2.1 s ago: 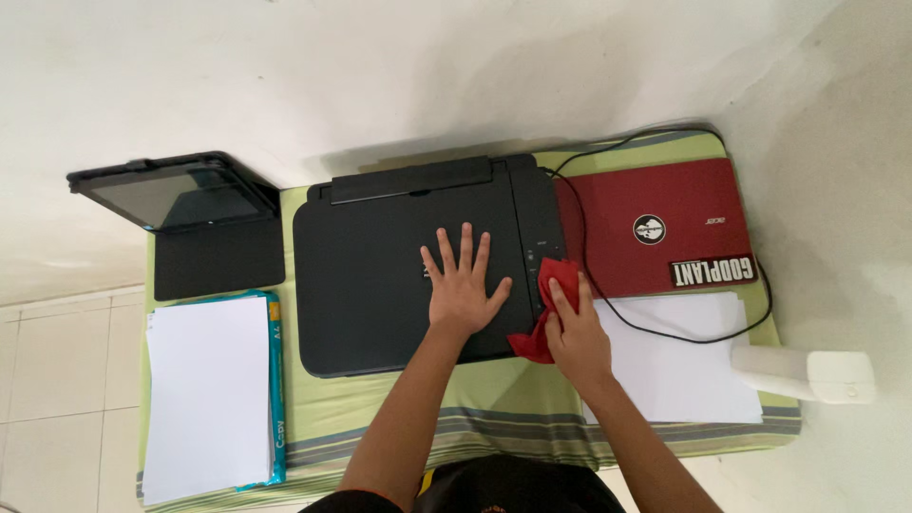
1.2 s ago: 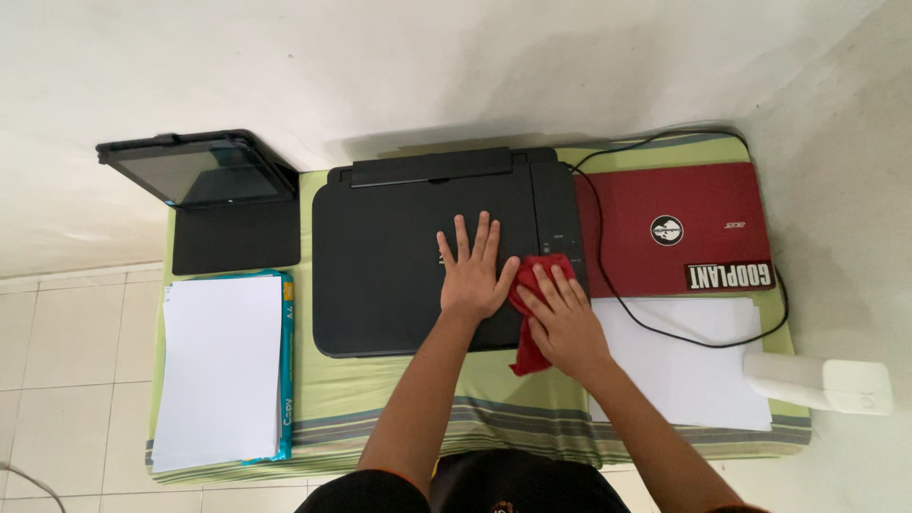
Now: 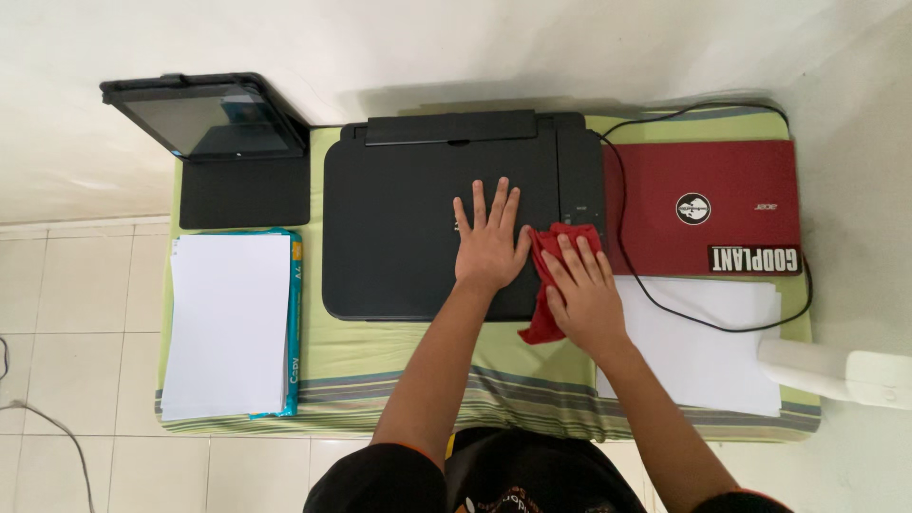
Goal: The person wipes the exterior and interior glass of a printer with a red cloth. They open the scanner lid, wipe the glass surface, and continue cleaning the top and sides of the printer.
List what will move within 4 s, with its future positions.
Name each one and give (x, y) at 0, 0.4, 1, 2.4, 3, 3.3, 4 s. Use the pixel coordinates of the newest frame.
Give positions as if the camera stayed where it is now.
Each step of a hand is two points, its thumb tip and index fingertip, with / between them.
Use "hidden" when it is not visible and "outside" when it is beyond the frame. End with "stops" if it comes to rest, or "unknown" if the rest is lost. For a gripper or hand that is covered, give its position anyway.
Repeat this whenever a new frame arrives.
red cloth: (557, 274) (559, 225) (558, 258) (589, 243) (582, 212) (575, 289) (477, 306)
left hand: (526, 230)/(512, 190) (527, 228)/(512, 188) (523, 227)/(513, 189) (525, 227)/(513, 189) (525, 231)/(513, 192) (508, 233)/(508, 204) (384, 336)/(327, 264)
right hand: (550, 288)/(548, 253) (553, 237)/(549, 202) (549, 273)/(545, 236) (589, 244)/(608, 209) (573, 220)/(595, 186) (559, 300)/(577, 267) (514, 332)/(465, 323)

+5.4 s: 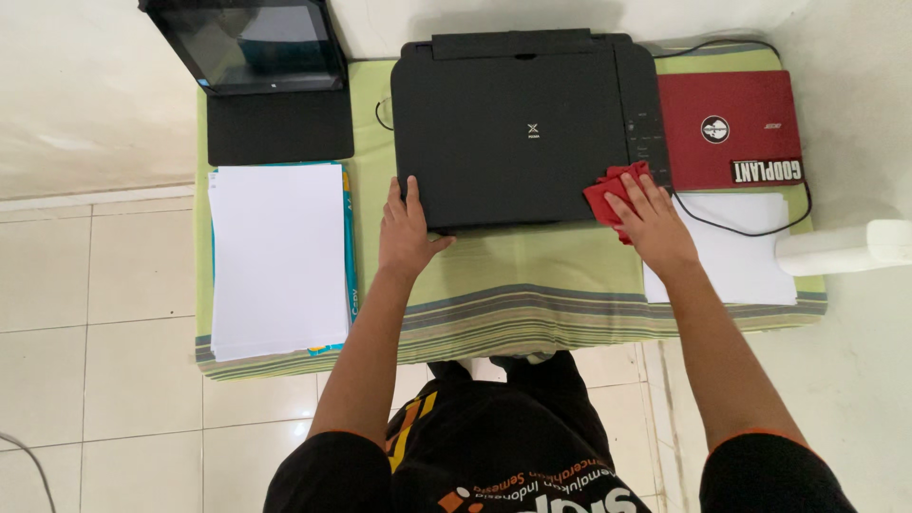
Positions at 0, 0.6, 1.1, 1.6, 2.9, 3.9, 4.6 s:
red cloth: (617, 197) (442, 207) (616, 206) (522, 210) (442, 208) (463, 208) (551, 213)
left hand: (452, 242)/(407, 175) (446, 240)/(411, 178) (453, 245)/(408, 180) (454, 245)/(409, 184) (443, 244)/(407, 183) (445, 246)/(392, 197) (445, 247)/(398, 188)
right hand: (629, 227)/(610, 191) (456, 238)/(427, 215) (626, 234)/(609, 196) (539, 243)/(513, 205) (440, 235)/(435, 202) (459, 234)/(456, 197) (573, 243)/(535, 226)

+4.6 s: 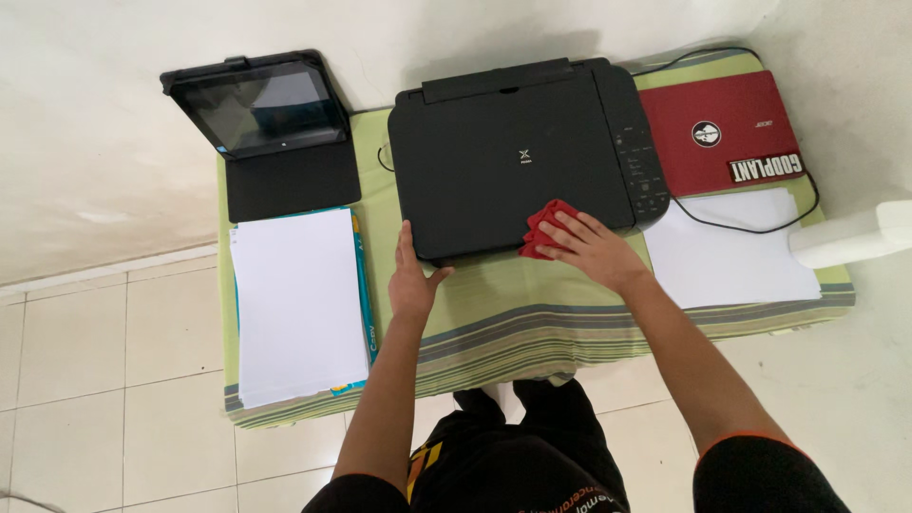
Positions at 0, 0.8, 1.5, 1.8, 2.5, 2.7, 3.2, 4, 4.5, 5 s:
red cloth: (549, 229) (506, 235) (449, 244) (505, 234) (646, 189) (633, 150) (627, 124) (607, 86) (601, 81) (599, 83)
left hand: (450, 272)/(400, 221) (449, 271)/(399, 219) (444, 275)/(401, 222) (448, 270)/(397, 218) (553, 209)/(509, 166) (593, 188)/(558, 145) (595, 183)/(561, 141) (597, 178)/(563, 139) (570, 89)/(538, 54) (570, 86)/(534, 57)
right hand: (573, 256)/(534, 243) (536, 258)/(498, 251) (475, 268)/(437, 261) (534, 255)/(496, 248) (649, 192)/(650, 161) (637, 151)/(642, 122) (628, 127)/(636, 101) (607, 86)/(612, 60) (604, 72)/(590, 66) (600, 73)/(587, 70)

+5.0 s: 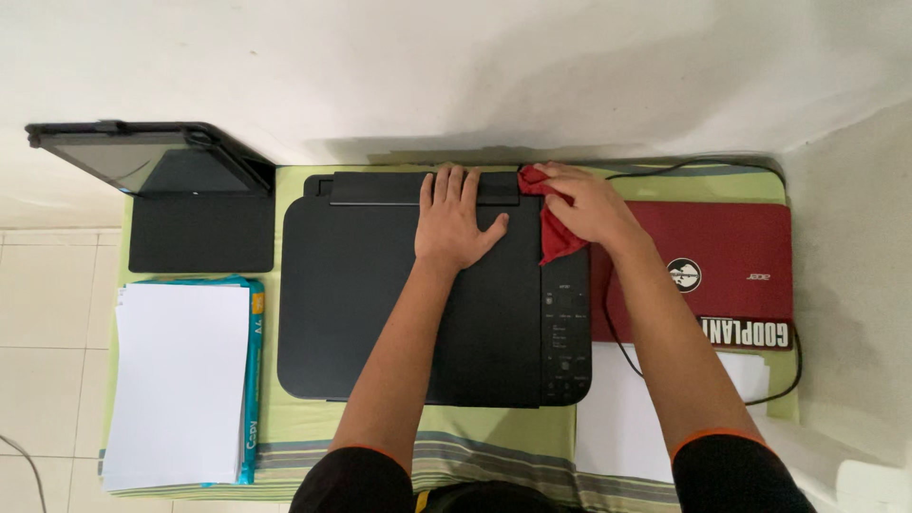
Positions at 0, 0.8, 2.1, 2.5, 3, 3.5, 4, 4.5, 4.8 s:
red cloth: (551, 209) (562, 206) (565, 212) (552, 211) (563, 347) (378, 357) (360, 362) (324, 362) (287, 340)
left hand: (504, 216)/(470, 166) (505, 215)/(469, 168) (508, 216)/(472, 167) (507, 217)/(475, 168) (428, 298)/(389, 253) (323, 334)/(276, 314) (291, 341)/(281, 314) (261, 345)/(263, 317) (238, 324)/(264, 310)
right hand: (554, 200)/(543, 188) (564, 193)/(554, 176) (574, 196)/(568, 182) (561, 197)/(559, 182) (549, 352)/(571, 317) (375, 398)/(363, 361) (390, 400)/(351, 390) (350, 397)/(313, 385) (287, 386)/(269, 364)

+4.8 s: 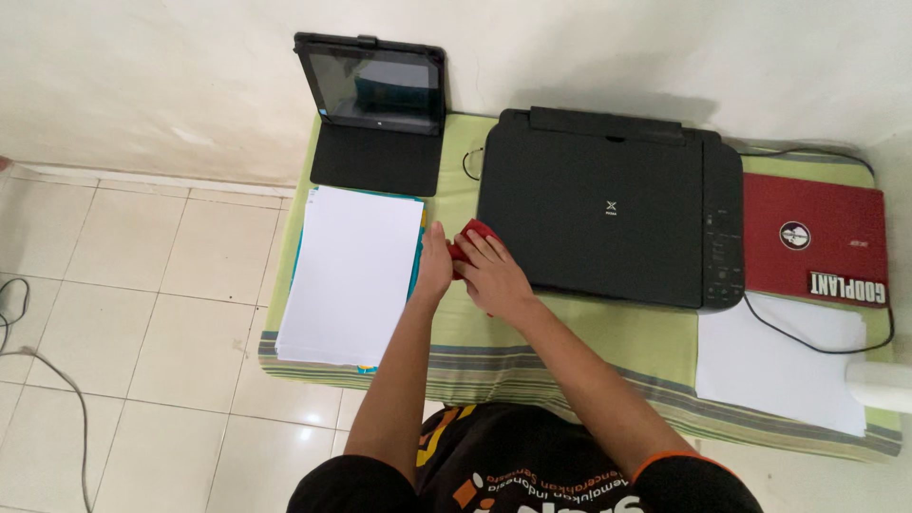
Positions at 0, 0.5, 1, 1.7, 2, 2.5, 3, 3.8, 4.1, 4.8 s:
red cloth: (472, 245) (477, 218) (489, 177) (496, 134) (488, 144) (486, 246) (499, 164) (489, 242) (500, 230) (496, 145)
left hand: (437, 224)/(440, 224) (511, 227)/(473, 200) (510, 195)/(492, 168) (512, 134)/(482, 113) (491, 135)/(472, 132) (507, 251)/(490, 218) (518, 171)/(499, 136) (514, 256)/(496, 219) (529, 244)/(518, 205) (503, 138)/(483, 126)
right hand: (471, 282)/(455, 263) (515, 210)/(506, 192) (570, 202)/(578, 184) (569, 201)/(577, 183) (569, 203)/(578, 185) stops

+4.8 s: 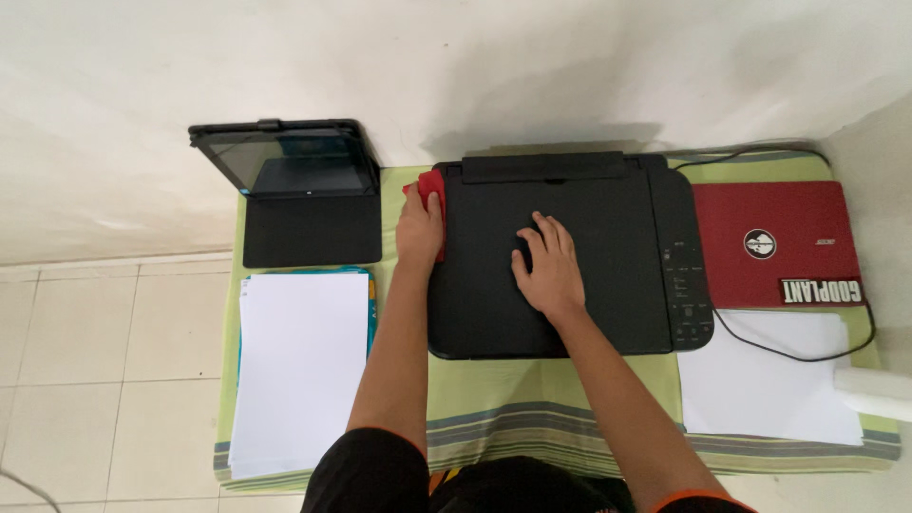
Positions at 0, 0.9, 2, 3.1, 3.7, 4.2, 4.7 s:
red cloth: (430, 200) (438, 249) (438, 319) (428, 257) (453, 301) (450, 205) (457, 167)
left hand: (435, 193)/(414, 181) (474, 251)/(456, 216) (476, 328)/(462, 290) (437, 261)/(403, 241) (491, 310)/(475, 272) (487, 202)/(463, 167) (472, 167)/(457, 153)
right hand: (517, 255)/(524, 234) (512, 258)/(519, 235) (511, 254)/(519, 232) (511, 255)/(518, 234) (512, 252)/(520, 230) (537, 210)/(541, 194) (538, 196)/(545, 185)

